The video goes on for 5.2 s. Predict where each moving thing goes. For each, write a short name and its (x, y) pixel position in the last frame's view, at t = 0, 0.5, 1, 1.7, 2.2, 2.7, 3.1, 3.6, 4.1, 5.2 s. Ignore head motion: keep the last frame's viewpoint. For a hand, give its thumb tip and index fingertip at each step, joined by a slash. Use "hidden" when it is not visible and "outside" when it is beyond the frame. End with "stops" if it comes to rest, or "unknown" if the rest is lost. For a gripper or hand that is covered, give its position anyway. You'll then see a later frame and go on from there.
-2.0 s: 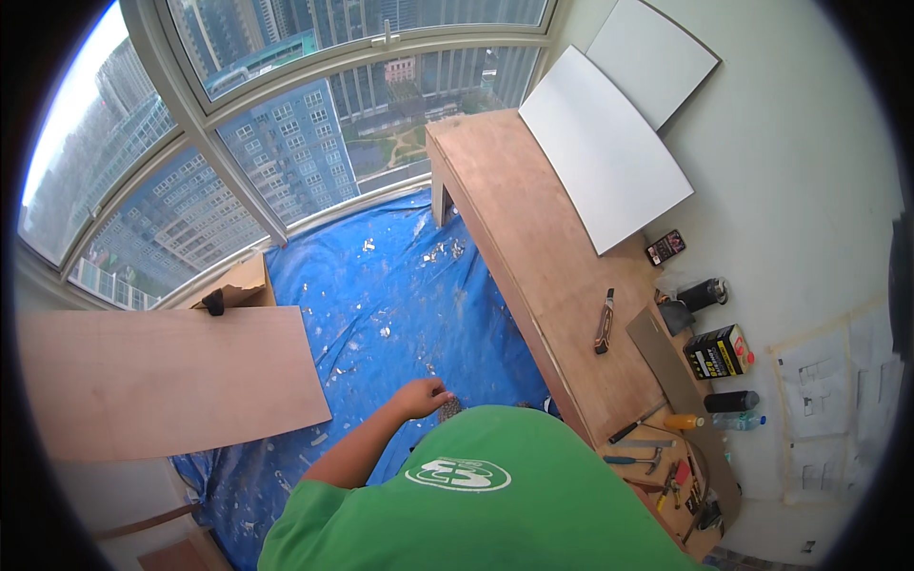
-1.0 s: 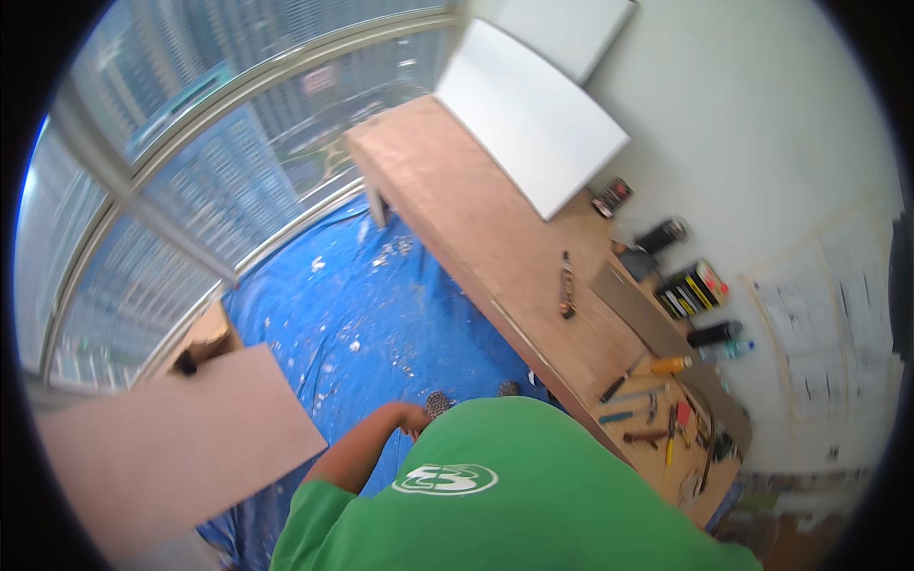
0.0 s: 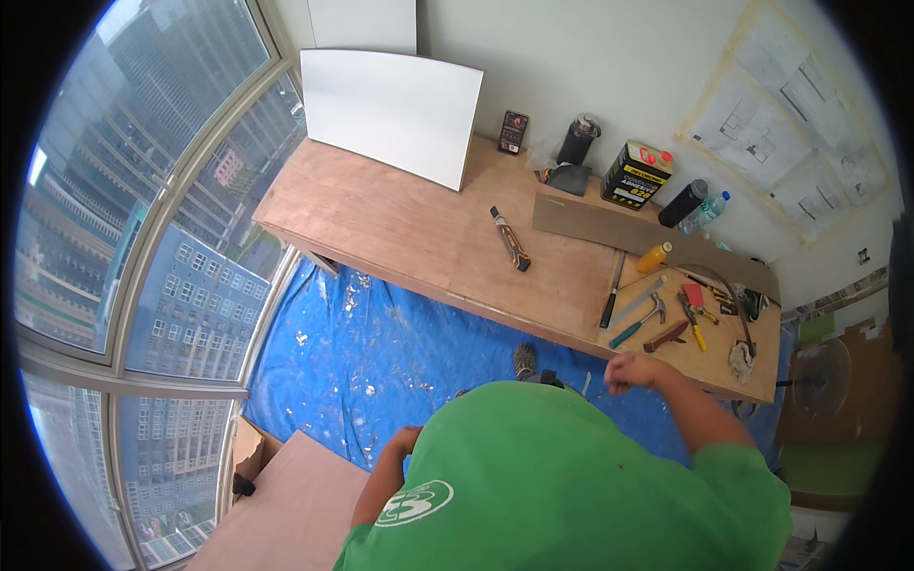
left hand: (428, 427)/(428, 435) (392, 419)/(395, 425) (376, 389)/(385, 395) (344, 313)/(350, 317) (376, 199)/(373, 205) (388, 75)/(389, 69) (418, 88)/(420, 64) (423, 91)/(419, 61) (406, 77)/(395, 76) (406, 76)/(402, 79)
right hand: (608, 381)/(606, 384) (580, 387)/(581, 391) (559, 354)/(562, 357) (525, 297)/(527, 301) (538, 318)/(537, 322) (511, 335)/(514, 345) (473, 386)/(470, 397) (483, 354)/(482, 366) (534, 331)/(537, 327) (522, 320)/(553, 315)

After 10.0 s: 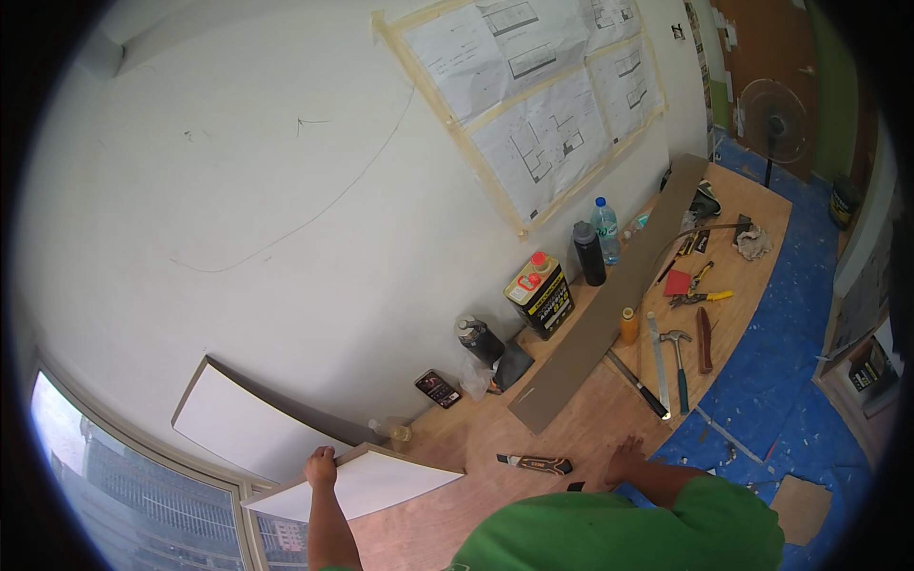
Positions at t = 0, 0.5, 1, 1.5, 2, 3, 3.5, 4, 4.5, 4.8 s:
orange and black utility knife: (536, 463) (536, 463) (536, 463) (536, 463) (536, 463) (536, 463) (532, 462) (534, 459) (586, 448) (592, 432)
left hand: (330, 449)/(330, 449) (329, 450)/(330, 451) (327, 452)/(329, 454) (328, 451)/(330, 453) (329, 448)/(330, 450) (335, 446)/(332, 465) stops
right hand: (604, 482)/(623, 443) (604, 483)/(623, 443) (604, 482)/(623, 442) (607, 480)/(624, 442) (606, 482)/(624, 444) (617, 468)/(624, 442) (563, 481)/(563, 458) (568, 473)/(564, 454) (618, 453)/(612, 438) (614, 444)/(609, 425)

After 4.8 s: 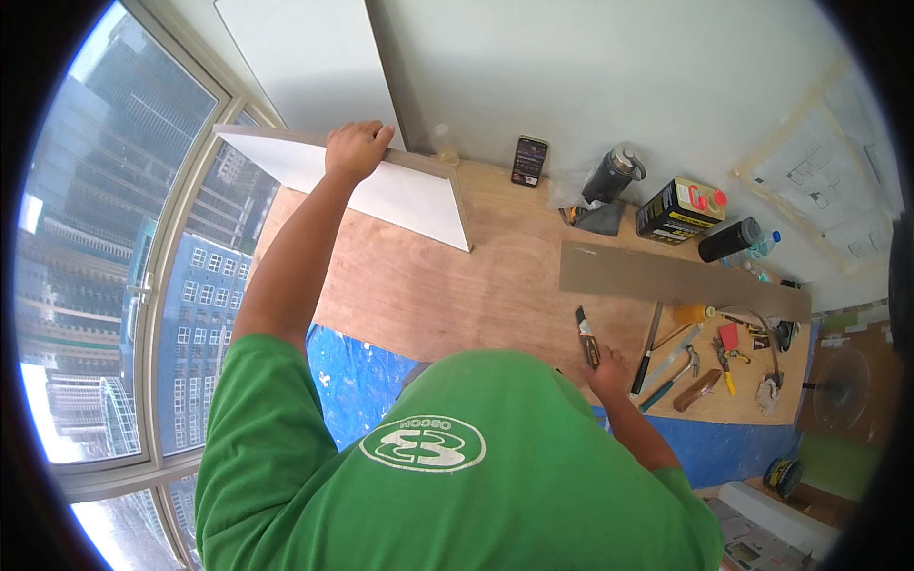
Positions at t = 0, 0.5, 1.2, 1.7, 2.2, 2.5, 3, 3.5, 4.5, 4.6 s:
white and brown laminated panel: (360, 188) (358, 189) (356, 186) (355, 187) (361, 190) (353, 188) (341, 205) (397, 250) (408, 283) (408, 283)
left hand: (388, 127)/(378, 141) (387, 131)/(378, 146) (388, 130)/(378, 145) (386, 131)/(377, 144) (388, 155)/(380, 142) (339, 185)/(335, 146) (290, 191)/(293, 180) (341, 245)/(336, 230) (496, 286)/(488, 253) (498, 281)/(487, 249)
right hand: (588, 365)/(600, 349) (425, 222)/(458, 173) (412, 235)/(458, 173) (411, 251)/(451, 183) (485, 291)/(494, 267) (496, 313)/(504, 296) (429, 257)/(437, 230) (516, 306)/(522, 290) (544, 338)/(547, 326) (545, 337)/(548, 325)

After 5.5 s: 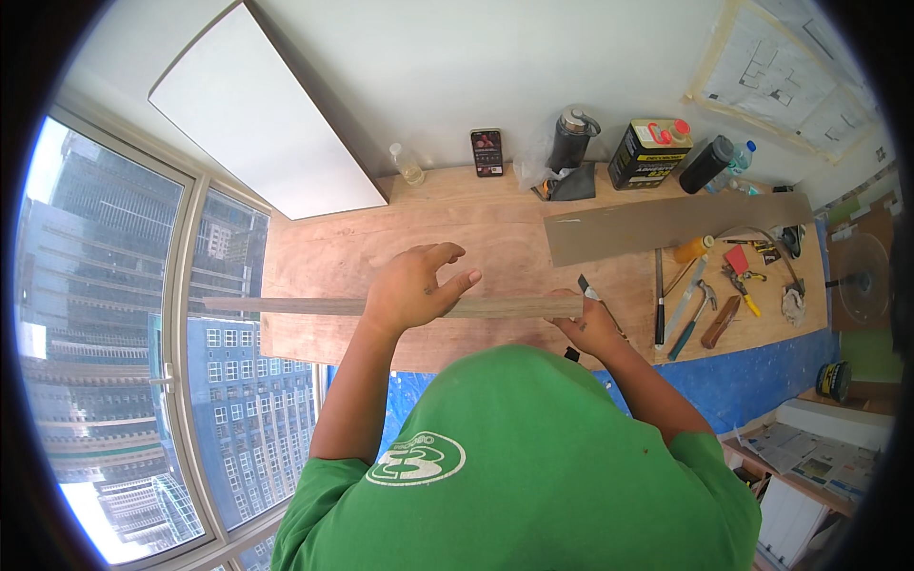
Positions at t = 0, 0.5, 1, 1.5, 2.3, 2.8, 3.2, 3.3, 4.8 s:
white and brown laminated panel: (400, 305) (399, 307) (397, 309) (402, 314) (425, 335) (417, 326) (445, 321) (446, 319) (494, 310)
left hand: (474, 273)/(455, 258) (475, 276)/(456, 261) (475, 278)/(457, 262) (479, 291)/(468, 272) (567, 338)/(580, 346) (563, 354)/(571, 361) (560, 350)/(568, 358) (559, 350)/(568, 358) (552, 352)/(569, 349)
right hand: (550, 317)/(549, 298) (549, 320)/(549, 298) (552, 323)/(550, 300) (553, 327)/(547, 301) (548, 340)/(537, 313) (549, 336)/(540, 311) (630, 306)/(631, 309) (648, 310)/(650, 311) (651, 316)/(660, 315)

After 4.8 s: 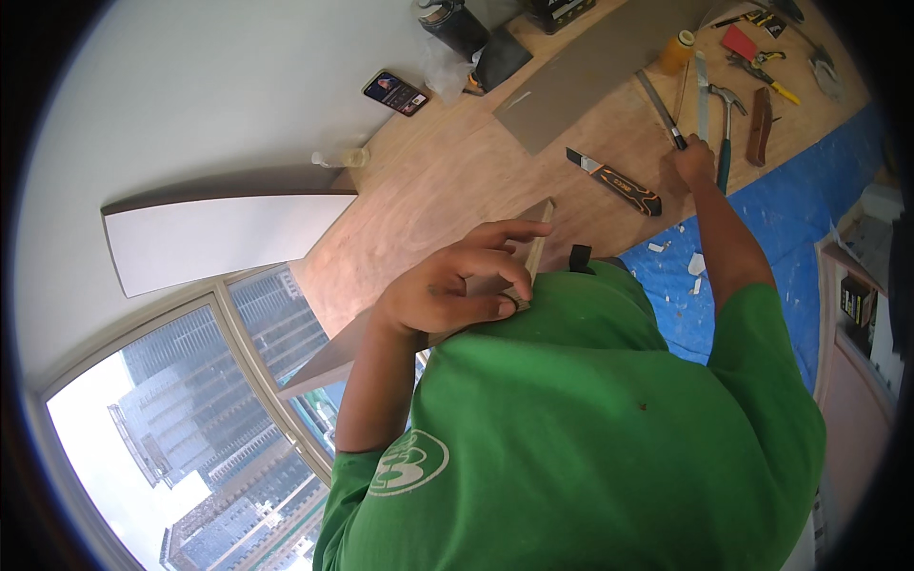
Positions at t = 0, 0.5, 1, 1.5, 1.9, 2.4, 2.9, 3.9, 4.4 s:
white and brown laminated panel: (407, 314) (391, 319) (388, 326) (407, 315) (380, 323) (391, 326) (414, 336) stops
long metal file with black handle: (671, 126) (682, 123) (702, 138) (655, 170) (589, 157) (558, 247) (566, 379) (555, 394) (575, 394)
left hand: (506, 316)/(524, 302) (510, 307)/(530, 267) (509, 299)/(522, 258) (498, 273)/(494, 249) (495, 276)/(485, 237) (491, 286)/(493, 251) (519, 322)/(520, 300) (530, 332)/(531, 311) (534, 336)/(536, 317)
right hand: (678, 148)/(688, 143) (694, 143)/(698, 143) (716, 169)/(722, 177) (671, 202)/(667, 214) (609, 210)/(600, 205) (590, 299)/(580, 248) (589, 415)/(608, 357) (578, 421)/(596, 371) (591, 409)/(604, 382)

